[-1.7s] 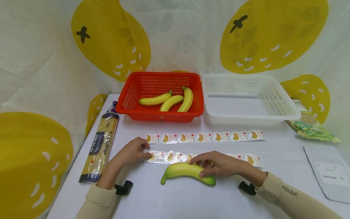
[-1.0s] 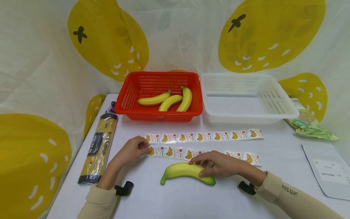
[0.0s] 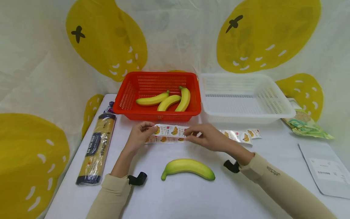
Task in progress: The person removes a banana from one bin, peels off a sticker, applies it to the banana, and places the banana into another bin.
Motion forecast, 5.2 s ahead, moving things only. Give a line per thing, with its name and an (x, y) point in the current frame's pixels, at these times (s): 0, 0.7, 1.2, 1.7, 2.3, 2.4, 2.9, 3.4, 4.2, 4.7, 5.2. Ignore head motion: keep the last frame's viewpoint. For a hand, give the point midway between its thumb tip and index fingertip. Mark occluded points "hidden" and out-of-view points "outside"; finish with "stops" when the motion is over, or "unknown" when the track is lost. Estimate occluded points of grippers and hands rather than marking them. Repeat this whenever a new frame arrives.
white banana sticker: (162, 130) (161, 130) (160, 132) (161, 132) (162, 133) (162, 133) (162, 133) (167, 133) (184, 133) (185, 138) (185, 139)
white banana sticker: (179, 131) hidden hidden hidden hidden hidden hidden (181, 137) (173, 137) hidden hidden
left hand: (159, 128) (160, 128) (155, 124) (157, 128) (158, 128) (158, 129) (156, 131) (154, 131) (149, 132) (179, 132) (182, 137)
right hand: (188, 141) (161, 127) (160, 128) (161, 129) (163, 129) (163, 130) (165, 130) (170, 128) (189, 127) (189, 132) (189, 133)

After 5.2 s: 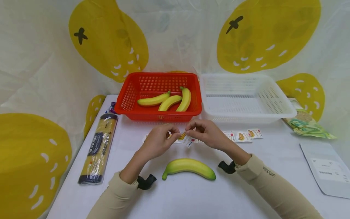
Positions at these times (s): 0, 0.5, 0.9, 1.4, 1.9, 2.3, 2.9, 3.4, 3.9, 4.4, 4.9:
white banana sticker: (186, 138) (189, 138) (190, 141) (191, 159) (190, 161) stops
left hand: (183, 137) (184, 136) (185, 140) (185, 160) (184, 163) (185, 161) (192, 164) stops
right hand: (191, 133) (199, 143) (200, 147) (204, 165) (202, 166) (200, 162) (197, 164) (198, 164) (221, 138) (307, 106) (300, 111)

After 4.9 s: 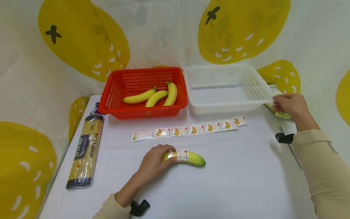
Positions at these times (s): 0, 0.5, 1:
green-tipped yellow banana: (182, 157) (189, 145) (220, 88)
white banana sticker: (179, 155) (186, 144) (216, 87)
left hand: (179, 157) (186, 146) (215, 90)

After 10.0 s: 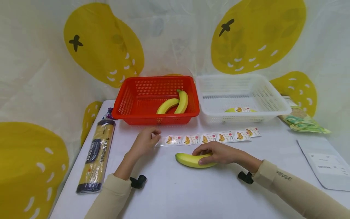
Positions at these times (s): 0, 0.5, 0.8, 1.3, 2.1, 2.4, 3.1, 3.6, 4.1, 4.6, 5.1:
white banana sticker: (173, 140) (173, 140) (174, 138) (174, 137) (182, 136) (184, 136) (185, 137) (184, 134) (189, 134) stops
left hand: (163, 136) (166, 139) (167, 137) (167, 135) (175, 133) (176, 134) (177, 136) (173, 136) (167, 135) (167, 136) (176, 132)
right hand: (199, 161) (199, 161) (199, 160) (200, 158) (188, 132) (185, 133) (186, 136) (188, 132) (193, 131) stops

